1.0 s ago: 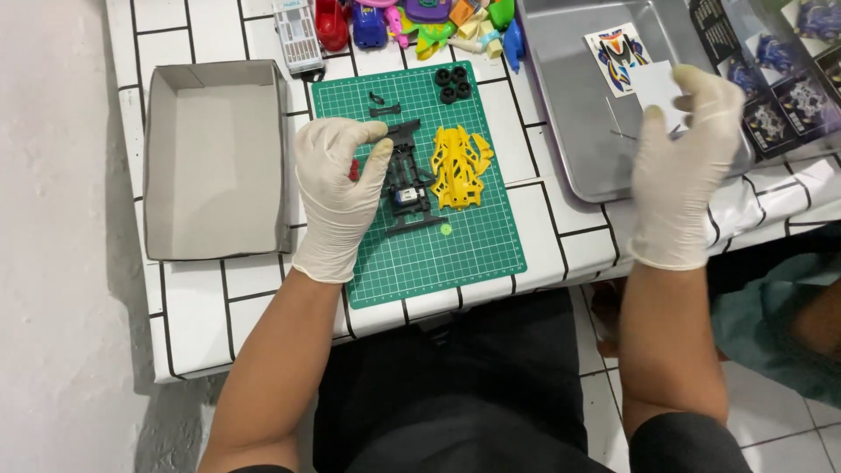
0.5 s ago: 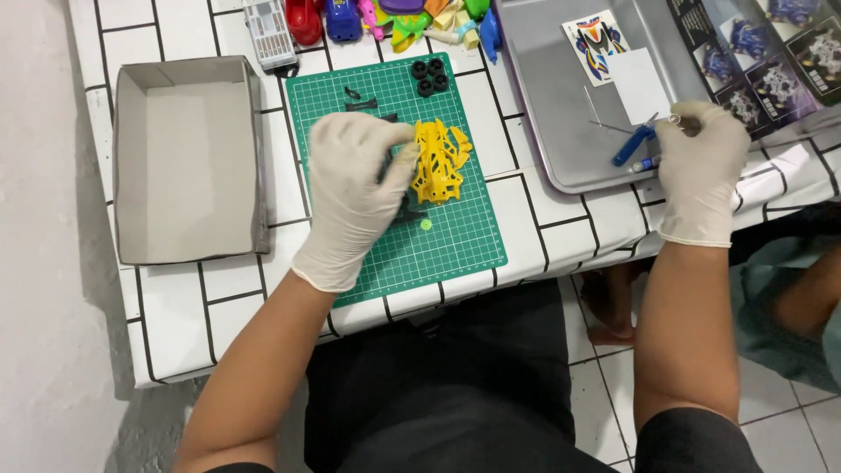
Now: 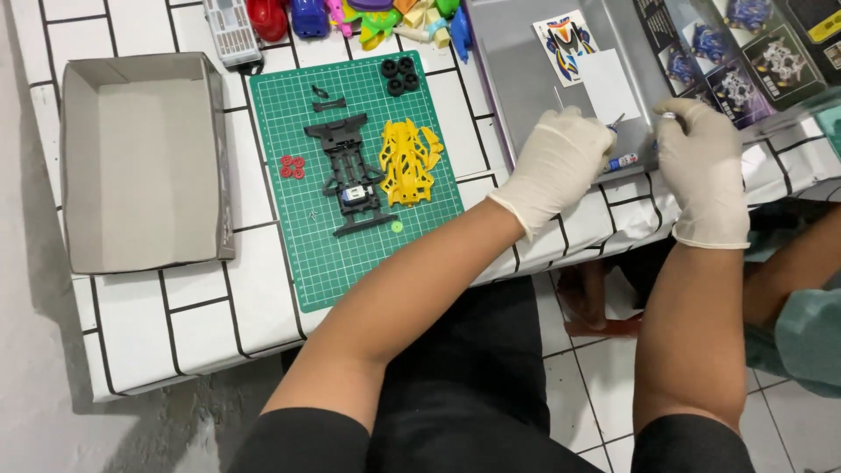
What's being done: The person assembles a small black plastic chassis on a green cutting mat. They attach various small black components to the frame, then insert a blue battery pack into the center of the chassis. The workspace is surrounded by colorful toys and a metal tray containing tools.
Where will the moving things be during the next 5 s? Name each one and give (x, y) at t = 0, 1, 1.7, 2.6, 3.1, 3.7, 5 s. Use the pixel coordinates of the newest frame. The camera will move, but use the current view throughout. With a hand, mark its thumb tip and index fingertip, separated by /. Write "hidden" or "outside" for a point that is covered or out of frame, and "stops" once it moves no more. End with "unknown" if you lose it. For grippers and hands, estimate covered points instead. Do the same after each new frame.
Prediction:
blue and white AA battery: (668, 117) (648, 122) (376, 131) (322, 154) stops
blue and white AA battery: (622, 162) hidden (303, 116) hidden hidden hidden hidden
left hand: (593, 150)/(590, 167) (635, 155)/(613, 148) (318, 124)/(315, 110) (316, 129)/(309, 109) (323, 130)/(324, 108) stops
right hand: (669, 124)/(653, 111) (659, 106)/(651, 86) (380, 137)/(380, 108) (346, 167)/(330, 160) (345, 172)/(334, 168) (346, 169)/(338, 169) (345, 171)/(341, 172)

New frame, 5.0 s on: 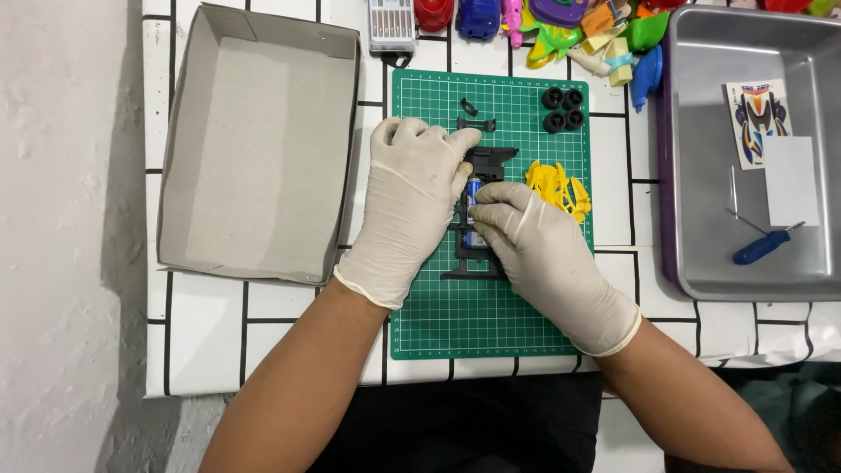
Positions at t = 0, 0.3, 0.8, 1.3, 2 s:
left hand: (468, 160)/(477, 139) (470, 157)/(477, 137) (471, 151)/(476, 132) (469, 161)/(473, 138) (503, 169)/(498, 100)
right hand: (481, 220)/(476, 218) (479, 218)/(474, 215) (477, 220)/(472, 216) (479, 220)/(471, 214) (544, 181)/(556, 146)

